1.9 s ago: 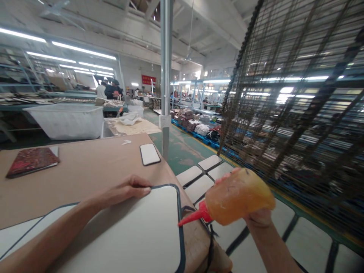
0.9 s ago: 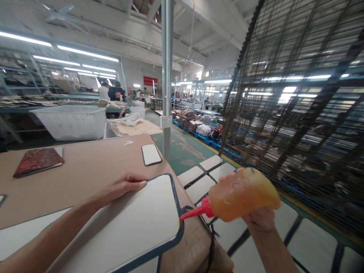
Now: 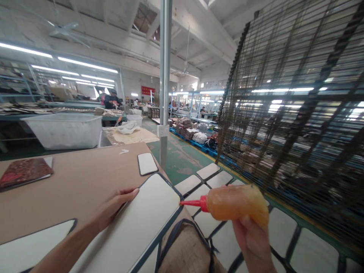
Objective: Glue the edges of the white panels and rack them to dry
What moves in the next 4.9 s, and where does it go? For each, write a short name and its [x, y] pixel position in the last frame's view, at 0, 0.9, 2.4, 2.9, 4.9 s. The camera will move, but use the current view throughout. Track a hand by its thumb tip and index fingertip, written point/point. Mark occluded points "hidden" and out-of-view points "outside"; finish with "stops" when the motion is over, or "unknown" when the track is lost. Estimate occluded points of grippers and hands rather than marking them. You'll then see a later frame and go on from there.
amber glue bottle with red nozzle: [233, 203] [216, 191] [217, 209] [219, 219] [199, 223]
large white panel with dark trim: [134, 229] [145, 222] [136, 238] [135, 242] hidden
left hand: [142, 193]/[146, 193] [143, 189]/[144, 193] [145, 181]/[143, 184] [139, 181]/[141, 182] unknown
right hand: [244, 213]/[246, 187] [226, 191]/[227, 181] [229, 213]/[228, 193] [230, 225]/[223, 192] [206, 229]/[216, 211]

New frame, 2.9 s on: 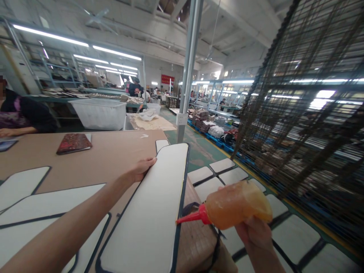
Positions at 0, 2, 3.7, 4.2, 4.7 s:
amber glue bottle with red nozzle: [234, 206] [212, 206] [197, 197] [243, 186] [244, 172]
large white panel with dark trim: [154, 209] hidden [170, 185] [156, 188] [148, 197]
right hand: [246, 212]/[241, 183] [219, 212]/[230, 199] [209, 197]/[203, 192] [257, 189]/[250, 181] [256, 175]/[255, 161]

